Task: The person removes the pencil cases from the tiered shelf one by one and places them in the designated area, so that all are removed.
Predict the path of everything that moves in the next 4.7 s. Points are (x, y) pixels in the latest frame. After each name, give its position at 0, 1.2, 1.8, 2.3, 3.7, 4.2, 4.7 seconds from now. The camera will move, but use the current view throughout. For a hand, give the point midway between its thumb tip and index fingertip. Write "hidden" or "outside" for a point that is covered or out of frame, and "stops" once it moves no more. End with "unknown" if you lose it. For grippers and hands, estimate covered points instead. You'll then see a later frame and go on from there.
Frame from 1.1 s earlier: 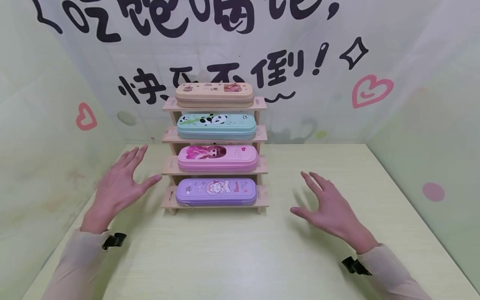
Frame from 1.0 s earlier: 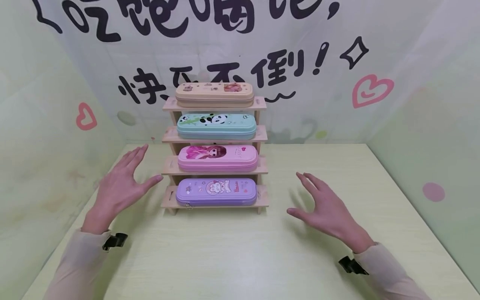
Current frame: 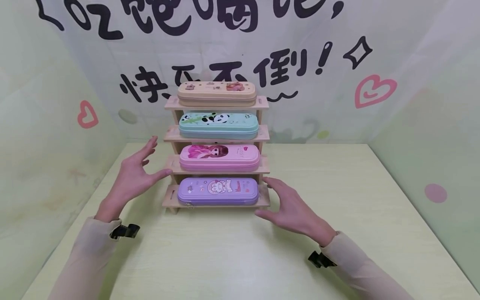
purple rabbit pencil case: (218, 189) (218, 190) (218, 190) (227, 193) (235, 194) stops
right hand: (260, 196) (249, 195) (246, 193) (255, 196) (263, 197) stops

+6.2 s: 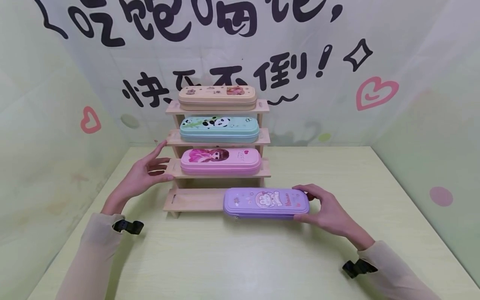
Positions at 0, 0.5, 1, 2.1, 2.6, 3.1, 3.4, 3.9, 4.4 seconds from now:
purple rabbit pencil case: (266, 202) (281, 201) (303, 199) (326, 180) (323, 174) (324, 169) (324, 168) stops
right hand: (293, 205) (310, 203) (333, 201) (355, 183) (350, 175) (350, 170) (350, 168) (347, 168) (344, 167)

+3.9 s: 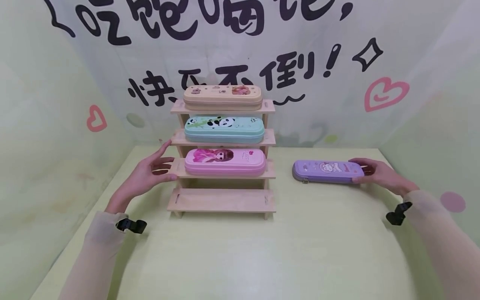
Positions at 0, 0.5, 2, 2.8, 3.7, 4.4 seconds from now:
purple rabbit pencil case: (328, 171) (326, 169) (322, 162) stops
right hand: (354, 170) (351, 169) (348, 161) (358, 173) (340, 195) (309, 190)

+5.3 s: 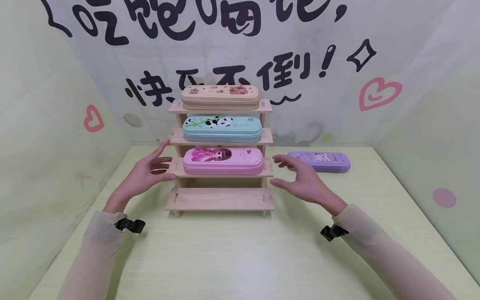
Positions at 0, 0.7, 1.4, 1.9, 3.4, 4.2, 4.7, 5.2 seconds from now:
pink princess pencil case: (223, 159) (223, 159) (222, 160) (222, 161) (232, 164) (233, 165) (235, 166) (239, 169)
right hand: (273, 170) (261, 161) (255, 161) (253, 162) (261, 166) (260, 165) (262, 167) (267, 171)

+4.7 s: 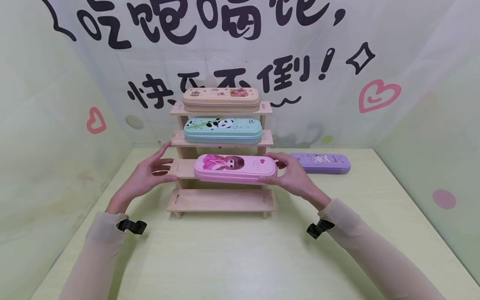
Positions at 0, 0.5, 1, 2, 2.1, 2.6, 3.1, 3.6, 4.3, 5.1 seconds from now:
pink princess pencil case: (235, 167) (239, 171) (245, 175) (274, 186) (278, 188) (304, 194) (330, 200) (335, 196) (331, 187) (329, 182)
right hand: (263, 168) (267, 172) (273, 177) (305, 187) (309, 190) (336, 197) (363, 204) (366, 198) (360, 187) (358, 182)

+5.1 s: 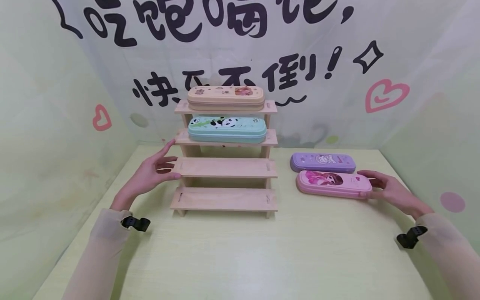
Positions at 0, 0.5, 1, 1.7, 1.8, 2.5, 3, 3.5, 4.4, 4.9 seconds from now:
right hand: (363, 183) (361, 181) (361, 180) (361, 180) (361, 180) (368, 180) (362, 184) (340, 186) (297, 167) (278, 145)

